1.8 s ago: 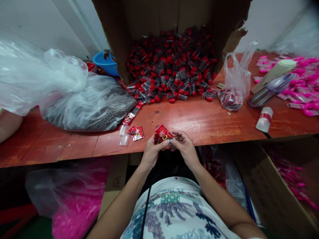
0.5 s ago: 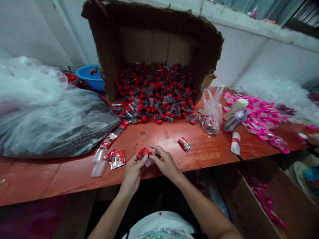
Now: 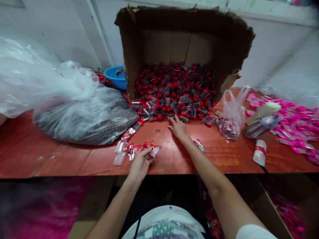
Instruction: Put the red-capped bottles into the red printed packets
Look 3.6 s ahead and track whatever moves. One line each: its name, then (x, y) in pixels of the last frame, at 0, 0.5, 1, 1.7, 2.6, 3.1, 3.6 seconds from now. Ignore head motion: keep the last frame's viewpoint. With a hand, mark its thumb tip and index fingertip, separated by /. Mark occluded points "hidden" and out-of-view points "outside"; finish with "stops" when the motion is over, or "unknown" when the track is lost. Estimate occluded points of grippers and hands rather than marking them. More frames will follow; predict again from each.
bunch of red printed packets: (151, 149) (153, 152) (152, 155) (157, 154) stops
red-capped bottle: hidden (174, 136) (182, 136) (174, 159) (172, 164) (174, 164) (171, 161)
left hand: (152, 149)/(150, 148) (154, 151)/(153, 150) (152, 154)/(151, 153) (158, 153)/(157, 152) (165, 158)/(160, 153) (169, 163)/(162, 152) (170, 162)/(166, 156)
right hand: (170, 127)/(170, 118) (172, 141)/(174, 137) (181, 138)/(181, 135) (172, 166)/(169, 161) (170, 170)/(170, 159) (170, 170)/(173, 160) (172, 169)/(172, 156)

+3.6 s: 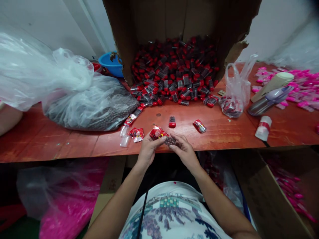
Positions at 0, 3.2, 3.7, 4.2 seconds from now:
heap of red-capped bottles: (174, 74) (170, 77) (169, 82) (170, 90)
left hand: (168, 139)/(164, 134) (146, 72)/(141, 72) unknown
right hand: (171, 145)/(171, 135) (192, 71)/(200, 66) (176, 81)/(179, 75) (179, 93)/(180, 87)

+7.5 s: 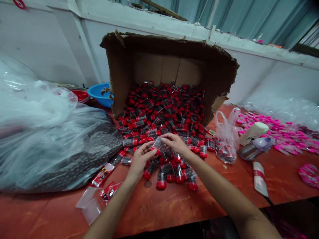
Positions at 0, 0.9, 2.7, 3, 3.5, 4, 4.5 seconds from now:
heap of red-capped bottles: (163, 133) hidden (167, 141) stops
flat red printed packets: (110, 194) (110, 194) (116, 194) (111, 195) (107, 201) stops
left hand: (157, 150)/(155, 141) (157, 158)/(157, 152) (114, 194)/(116, 182) (110, 193)/(111, 183) (98, 203)/(101, 191) (93, 214)/(98, 204) (124, 153)/(127, 146)

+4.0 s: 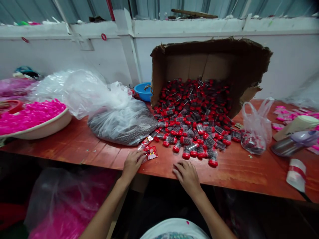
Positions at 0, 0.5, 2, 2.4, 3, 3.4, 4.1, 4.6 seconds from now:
bunch of red printed packets: hidden hidden hidden hidden hidden hidden (166, 177) (174, 170)
left hand: (144, 156)/(146, 153) (159, 128)/(161, 124) (157, 125)/(159, 124) (142, 138)/(145, 137) (148, 157)/(148, 154) (152, 152)/(150, 145) unknown
right hand: (176, 170)/(175, 164) (178, 168)/(174, 164) (177, 168)/(174, 163) (177, 169)/(175, 164) (178, 170)/(176, 165) (178, 170)/(175, 166) (169, 175)/(167, 172) (175, 167)/(173, 168)

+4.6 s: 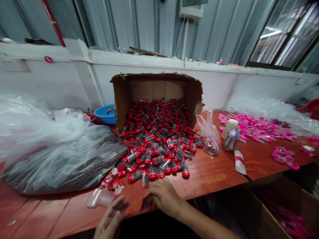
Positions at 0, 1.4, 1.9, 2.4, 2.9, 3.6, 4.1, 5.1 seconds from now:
bunch of red printed packets: (147, 202) (131, 200) (124, 202) (135, 198) (136, 191) (141, 191) (143, 191) (144, 195)
red-capped bottle: (146, 178) (148, 179) (149, 188) (152, 195) (153, 197) (158, 197) stops
right hand: (148, 198)/(146, 200) (150, 184)/(146, 179) (149, 193)/(145, 183) (151, 201)/(150, 189) (156, 205)/(152, 189) (160, 205)/(156, 188) (161, 205)/(159, 189) (160, 206)/(157, 195)

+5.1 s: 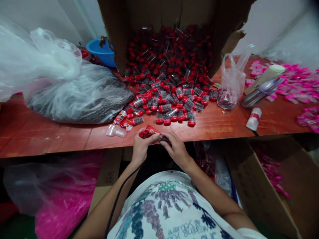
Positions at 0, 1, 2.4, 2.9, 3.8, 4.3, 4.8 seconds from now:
bunch of red printed packets: (148, 133) (158, 138) (153, 133) (155, 133) (149, 127) stops
red-capped bottle: (159, 136) (194, 123) (203, 125) stops
red-capped bottle: hidden hidden (176, 123) (170, 130) (167, 133) stops
left hand: (159, 135)/(155, 133) (164, 136)/(163, 130) (155, 126)/(153, 126) (157, 127)/(155, 126) (159, 128)/(155, 125) (159, 128)/(156, 124) (164, 131)/(160, 128)
right hand: (163, 142)/(160, 135) (196, 130)/(197, 121) (180, 125)/(180, 119) (172, 132)/(173, 124) (166, 136)/(166, 129) stops

